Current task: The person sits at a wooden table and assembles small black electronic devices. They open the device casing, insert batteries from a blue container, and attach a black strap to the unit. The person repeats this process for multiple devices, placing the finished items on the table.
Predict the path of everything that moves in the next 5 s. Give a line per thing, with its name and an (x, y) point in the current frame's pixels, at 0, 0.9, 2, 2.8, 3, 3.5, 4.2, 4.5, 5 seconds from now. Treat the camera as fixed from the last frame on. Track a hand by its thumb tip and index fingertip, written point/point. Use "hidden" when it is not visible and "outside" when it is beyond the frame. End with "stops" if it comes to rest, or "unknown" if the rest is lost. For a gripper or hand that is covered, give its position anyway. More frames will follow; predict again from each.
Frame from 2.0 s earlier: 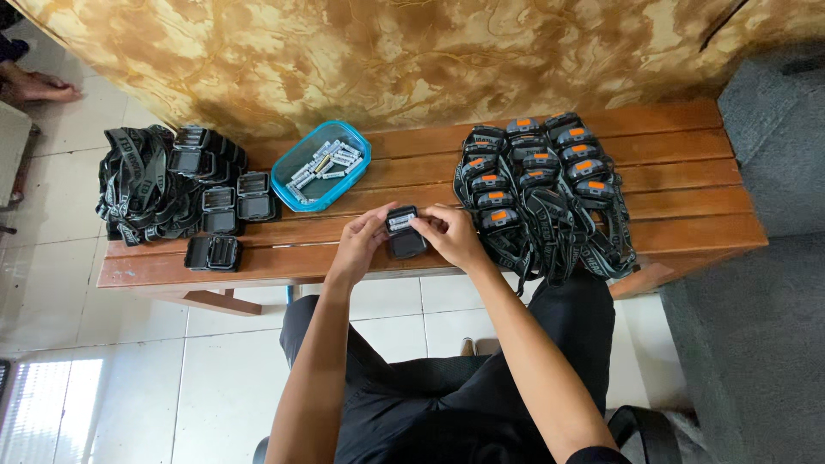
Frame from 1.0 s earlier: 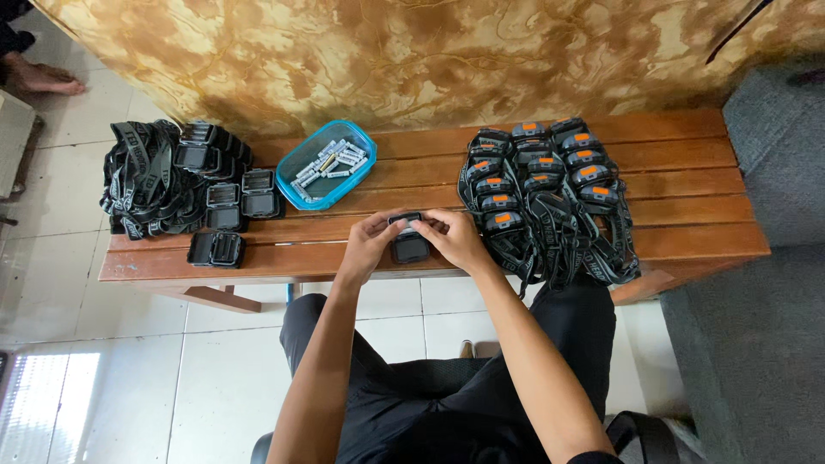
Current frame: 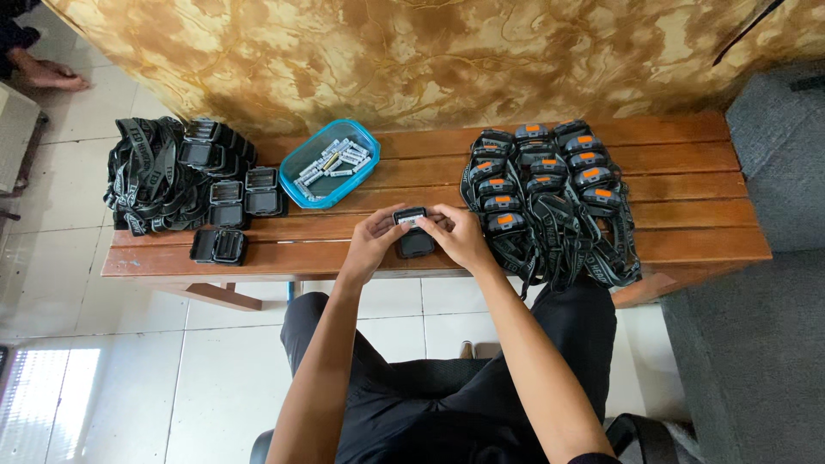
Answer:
black headlamp unit with orange button: (412, 231) (409, 226) (415, 218) (414, 216) (415, 210) (408, 224) (401, 229) (399, 223) (399, 221)
small silver battery: hidden hidden hidden hidden (337, 164) (436, 197) (433, 200) (436, 202) (437, 209)
left hand: (415, 226)/(408, 203) (400, 217)/(395, 204) (400, 217)/(399, 206) (401, 212)/(403, 202) (399, 214)/(401, 204) (401, 209)/(398, 197) (393, 209)/(399, 199) (393, 213)/(392, 196) (404, 218)/(395, 196)
right hand: (419, 221)/(420, 215) (419, 219)/(425, 203) (314, 193)/(327, 198) (315, 190)/(327, 190) (329, 174)/(337, 165) (429, 206)/(436, 184) (432, 209)/(432, 189) (436, 208)/(435, 188) (426, 213)/(433, 205)

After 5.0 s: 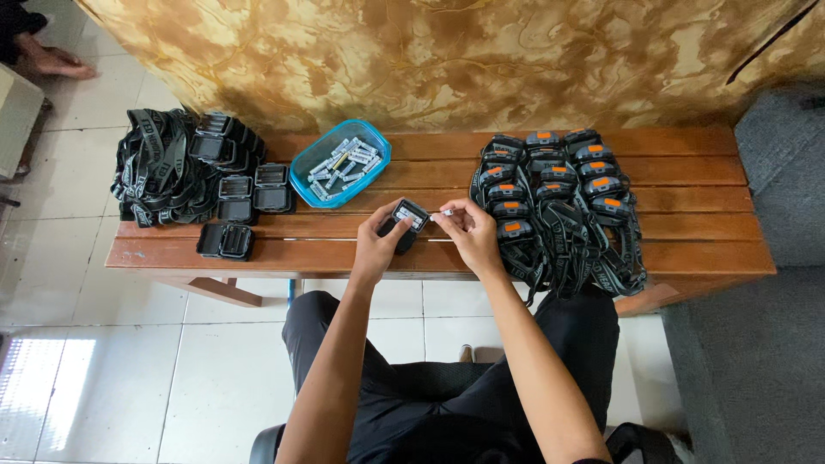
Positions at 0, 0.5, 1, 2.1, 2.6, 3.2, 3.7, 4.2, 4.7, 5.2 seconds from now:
black headlamp unit with orange button: (407, 223) (408, 225) (409, 229) (409, 232) (412, 232) (421, 218) stops
small silver battery: (446, 213) (431, 217) (419, 219) (420, 221) (422, 223) hidden hidden hidden hidden hidden
right hand: (435, 215)/(442, 208) (438, 219)/(431, 211) (429, 227)/(425, 219) (426, 234)/(424, 212) (426, 229)/(421, 214) (438, 217)/(439, 198) (436, 218)/(437, 202) (435, 216)/(434, 207) (426, 227)/(432, 210) (431, 223)/(431, 213)

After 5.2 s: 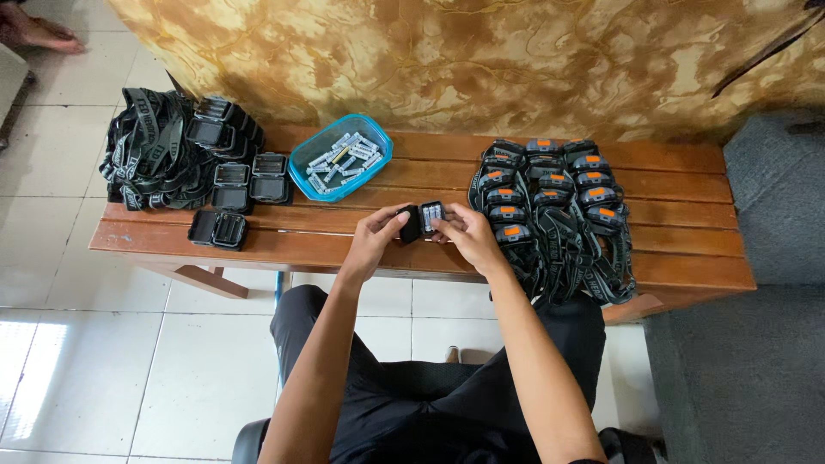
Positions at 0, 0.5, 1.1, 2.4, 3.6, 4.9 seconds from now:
black headlamp unit with orange button: (421, 220) (419, 220) (420, 221) (424, 227) (435, 234) (502, 177)
left hand: (407, 215)/(409, 202) (405, 214)/(409, 204) (409, 218)/(409, 206) (419, 220)/(409, 206) (426, 232)/(418, 214) (393, 203)/(402, 210)
right hand: (431, 222)/(432, 212) (435, 219)/(429, 212) (435, 223)/(428, 213) (426, 233)/(426, 211) (415, 247)/(423, 219) (472, 175)/(504, 186)

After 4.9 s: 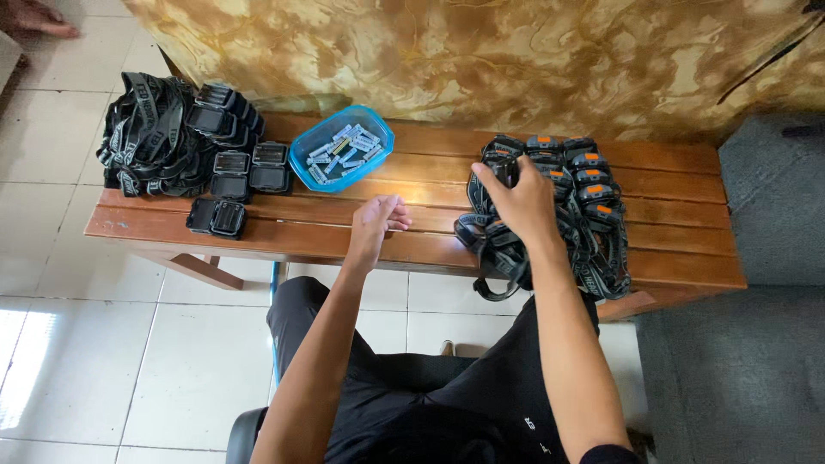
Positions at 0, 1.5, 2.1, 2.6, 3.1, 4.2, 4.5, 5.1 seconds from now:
black headlamp unit with orange button: (503, 171) (536, 173) (518, 179) (515, 178) (515, 178) (455, 191) (439, 202) (414, 216)
left hand: (393, 195)/(402, 202) (394, 193)/(401, 200) (393, 195)/(402, 201) (392, 194)/(400, 200) (393, 194)/(401, 200) (399, 199)/(405, 203) (404, 201)/(413, 201) (413, 211)/(408, 197)
right hand: (473, 168)/(505, 180) (506, 165)/(522, 189) (490, 162)/(509, 186) (485, 166)/(507, 187) (485, 165)/(508, 186) (458, 204)/(467, 173) (430, 217)/(443, 196) (428, 216)/(424, 207)

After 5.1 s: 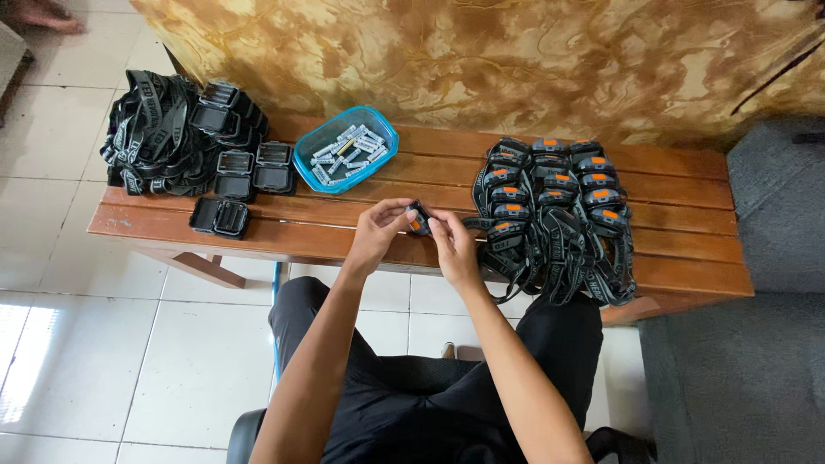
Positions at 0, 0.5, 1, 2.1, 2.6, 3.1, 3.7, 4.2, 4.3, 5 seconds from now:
right hand: (431, 219)/(427, 210) (424, 225)/(426, 209) (441, 216)/(432, 214) (442, 218)/(429, 216) (439, 223)/(426, 218) (428, 224)/(421, 221) (416, 233)/(430, 206) (419, 232)/(439, 206) stops

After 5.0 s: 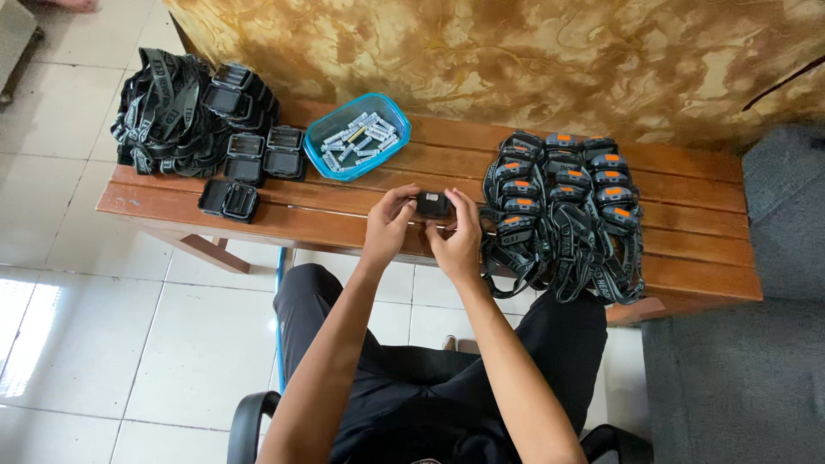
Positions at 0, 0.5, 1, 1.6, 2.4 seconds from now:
black and gray lettered strap: hidden (150, 112) (119, 71) (189, 71) (444, 253)
left hand: (413, 203)/(419, 188) (168, 128)/(164, 120) (114, 73)/(121, 88) (167, 25)/(181, 67) (421, 270)/(427, 250)
right hand: (432, 222)/(447, 188) (440, 218)/(451, 195) (440, 216)/(446, 196) (443, 220)/(451, 198) (487, 255)/(486, 248)

